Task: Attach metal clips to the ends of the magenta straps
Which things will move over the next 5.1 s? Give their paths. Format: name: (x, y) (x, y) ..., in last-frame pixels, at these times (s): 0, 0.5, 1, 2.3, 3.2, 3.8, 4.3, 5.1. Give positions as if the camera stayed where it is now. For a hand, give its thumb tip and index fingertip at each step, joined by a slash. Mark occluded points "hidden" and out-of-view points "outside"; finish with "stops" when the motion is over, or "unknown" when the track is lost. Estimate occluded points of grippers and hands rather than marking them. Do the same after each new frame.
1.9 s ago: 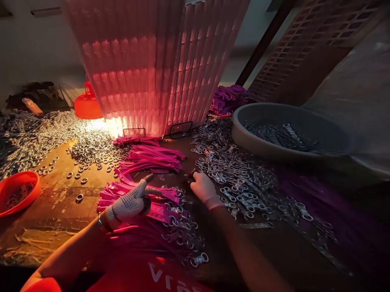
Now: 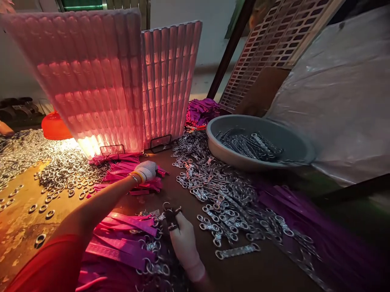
metal clip with ring: (168, 208) (166, 212) (149, 215) hidden hidden hidden hidden hidden
magenta strap: hidden (143, 174) (136, 199) hidden hidden hidden hidden hidden
metal clip with ring: hidden hidden hidden (185, 197) (119, 228) (128, 228) (148, 215) (154, 224)
left hand: (162, 172)/(158, 173) (162, 180)/(160, 177) (143, 210)/(137, 222) (110, 199)/(115, 202) (104, 202)/(128, 210) (118, 236)/(115, 240) (145, 183)/(144, 184) (137, 191)/(142, 182)
right hand: (170, 216)/(163, 215) (169, 220)/(163, 217) (158, 228)/(149, 225) (186, 203)/(183, 201) (126, 239)/(112, 225) (134, 239)/(123, 220) (156, 227)/(151, 231) (154, 240)/(148, 233)

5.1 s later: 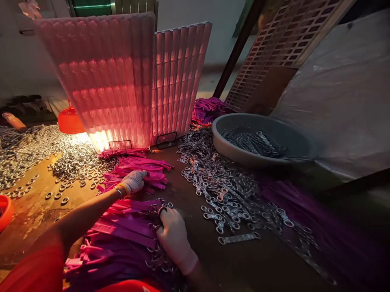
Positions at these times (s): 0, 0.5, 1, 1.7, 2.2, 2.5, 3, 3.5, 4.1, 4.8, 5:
metal clip with ring: (162, 210) (163, 210) (162, 209) (152, 209) (148, 209) (146, 207) (146, 213) (155, 216) hidden hidden hidden
magenta strap: hidden hidden (151, 170) (135, 195) (133, 196) (131, 191) (133, 191) (136, 212) hidden hidden hidden
metal clip with ring: hidden hidden hidden hidden hidden hidden hidden hidden (205, 197) (139, 224) (144, 227)
left hand: (144, 182)/(149, 175) (147, 178)/(149, 174) (175, 178)/(171, 176) (146, 206)/(139, 215) (136, 205)/(131, 217) (140, 211)/(136, 221) (139, 221)/(138, 228) (126, 208)/(125, 211) (118, 187)/(138, 199) (135, 218)/(142, 224) (136, 225)/(139, 220)
right hand: (162, 224)/(156, 218) (163, 220)/(157, 220) (165, 223)/(158, 221) (162, 225)/(154, 221) (155, 221)/(147, 218) (150, 218)/(147, 219) (154, 228)/(149, 223) (158, 227)/(158, 225) (204, 200)/(203, 199) (147, 230)/(136, 224) (155, 236)/(141, 225)

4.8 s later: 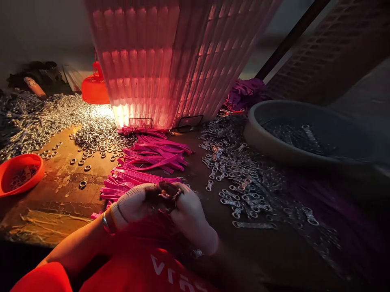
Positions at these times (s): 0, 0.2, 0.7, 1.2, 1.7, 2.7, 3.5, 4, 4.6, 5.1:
metal clip with ring: (165, 194) (169, 197) (168, 194) (185, 187) (170, 184) (169, 197) hidden hidden hidden hidden
magenta strap: hidden hidden hidden (167, 155) (160, 164) (153, 170) hidden hidden hidden hidden
metal clip with ring: hidden hidden hidden hidden hidden hidden (197, 193) (168, 194) (171, 204) (185, 188)
left hand: (162, 188)/(168, 194) (163, 194)/(164, 191) (164, 184)/(165, 178) (191, 148)/(188, 150) (169, 177)/(161, 187) (155, 193)/(155, 195) (160, 182)/(156, 169) (161, 191)/(161, 178) (167, 197)/(168, 187) (181, 192)/(184, 182)
right hand: (170, 200)/(160, 194) (178, 206)/(166, 195) (171, 205)/(168, 204) (191, 201)/(184, 199) (180, 195)/(175, 193) (176, 208)/(174, 206) (205, 190)/(196, 179) (169, 199)/(162, 185) (180, 211)/(176, 210) (181, 202)/(183, 208)

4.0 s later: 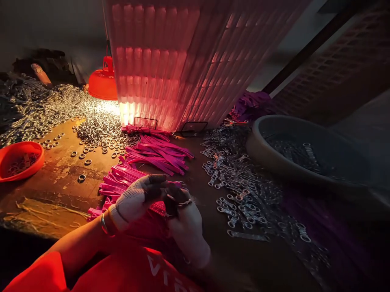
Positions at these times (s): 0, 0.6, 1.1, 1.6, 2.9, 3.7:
metal clip with ring: (170, 196) (171, 206) (187, 192) (212, 193) (176, 188) (171, 198)
magenta strap: hidden hidden hidden (173, 162) (171, 180) (152, 180)
left hand: (164, 192)/(163, 179) (169, 199)/(170, 189) (183, 195)/(186, 186) (183, 167)/(182, 167) (175, 197)/(168, 200) (161, 198)/(162, 203)
right hand: (169, 201)/(165, 186) (179, 214)/(175, 213) (181, 205)/(182, 211) (211, 197)/(203, 192) (178, 194)/(177, 197) (182, 210)/(172, 201)

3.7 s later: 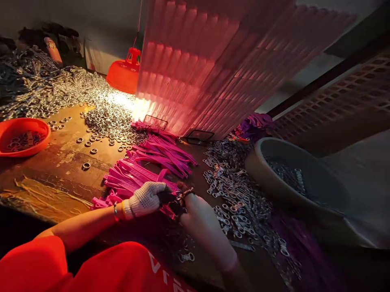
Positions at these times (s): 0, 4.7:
right hand: (189, 210)/(179, 200) (188, 186)/(192, 186)

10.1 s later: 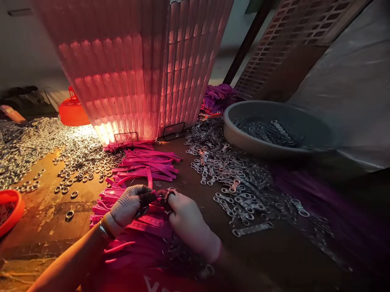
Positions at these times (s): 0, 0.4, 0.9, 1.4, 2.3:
metal clip with ring: (165, 196) (163, 199) (157, 201) (171, 220) hidden
magenta strap: (149, 178) (150, 180) (149, 180) (139, 213) hidden
left hand: (157, 193)/(151, 200) (160, 205)/(157, 210) (155, 205)/(155, 210) (120, 205)/(125, 204) (150, 211)/(154, 214)
right hand: (172, 209)/(162, 204) (171, 209)/(165, 206) (167, 211)/(163, 209) (178, 228)/(175, 226) (220, 204)/(215, 200)

